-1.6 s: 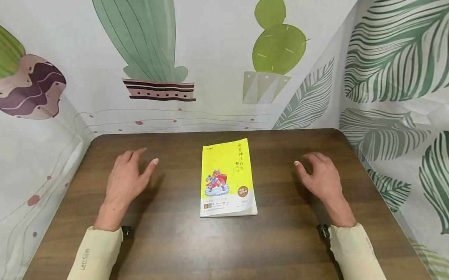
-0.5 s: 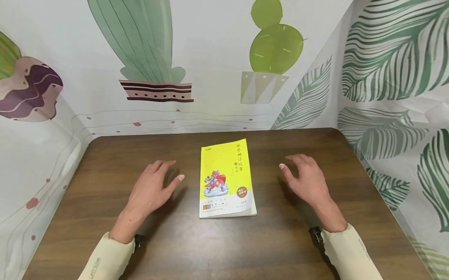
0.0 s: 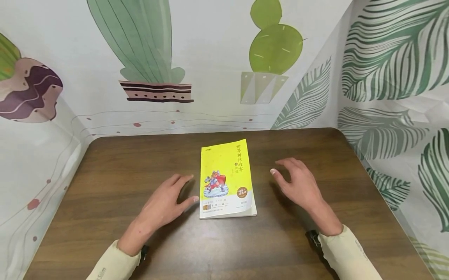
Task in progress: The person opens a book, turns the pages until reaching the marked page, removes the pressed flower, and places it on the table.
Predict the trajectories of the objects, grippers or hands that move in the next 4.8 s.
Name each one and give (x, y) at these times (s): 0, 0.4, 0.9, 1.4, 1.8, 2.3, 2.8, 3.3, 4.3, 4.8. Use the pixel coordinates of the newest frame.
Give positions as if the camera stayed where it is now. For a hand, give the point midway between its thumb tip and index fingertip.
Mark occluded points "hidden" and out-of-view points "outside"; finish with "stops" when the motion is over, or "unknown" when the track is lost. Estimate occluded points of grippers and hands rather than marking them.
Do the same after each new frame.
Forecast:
yellow paperback book: (227, 180) (227, 180) (226, 180) (226, 179) (226, 179) (225, 179) (223, 179) (215, 179) (204, 180) (203, 181)
left hand: (196, 188) (203, 195) (206, 196) unknown
right hand: (277, 167) (264, 175) (253, 182) (252, 185) (248, 176) (236, 167) (219, 180) (208, 201) (209, 212) (226, 204)

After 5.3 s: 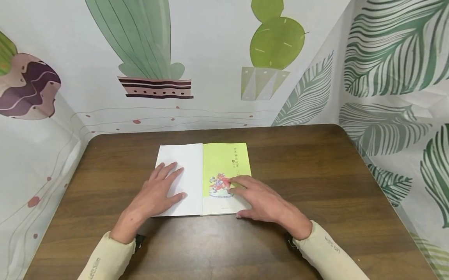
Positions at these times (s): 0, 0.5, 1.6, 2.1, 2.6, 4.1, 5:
left hand: (183, 182) (185, 184) (184, 185) (184, 185) (184, 185) (149, 151) (184, 185)
right hand: (234, 204) (239, 208) (252, 177) (242, 178) (226, 186) (204, 198) (205, 204)

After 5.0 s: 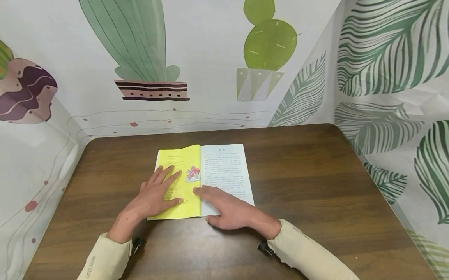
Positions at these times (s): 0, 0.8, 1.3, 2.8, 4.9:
right hand: (202, 204) (215, 208) (228, 210) (245, 182) (198, 204)

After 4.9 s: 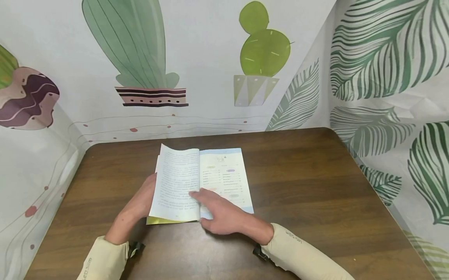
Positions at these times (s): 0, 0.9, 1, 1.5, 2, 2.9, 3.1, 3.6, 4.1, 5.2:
right hand: (197, 206) (196, 214) (196, 214) (204, 204) (212, 211) (249, 184) (242, 183) (217, 195) (204, 198) (198, 210)

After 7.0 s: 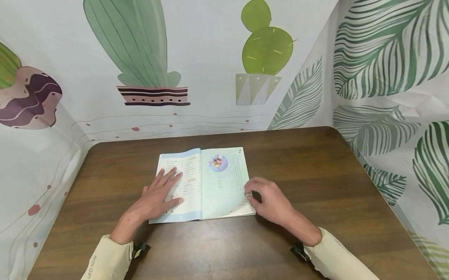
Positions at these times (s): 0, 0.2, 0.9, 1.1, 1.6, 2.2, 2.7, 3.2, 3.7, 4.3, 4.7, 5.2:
left hand: (182, 187) (182, 186) (178, 176) (173, 171) (155, 160) (179, 183) stops
right hand: (249, 197) (250, 192) (213, 195) (204, 198) (198, 202) (197, 203) (203, 207) (208, 211) (221, 215) (236, 209) (252, 203) (250, 200)

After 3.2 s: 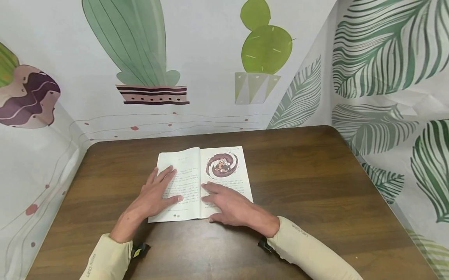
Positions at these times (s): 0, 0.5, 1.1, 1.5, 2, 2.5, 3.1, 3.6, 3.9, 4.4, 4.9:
right hand: (207, 210) (221, 214) (235, 208) (252, 202) (250, 198) (240, 195) (212, 196) (199, 200) (198, 210) (197, 217) (202, 206)

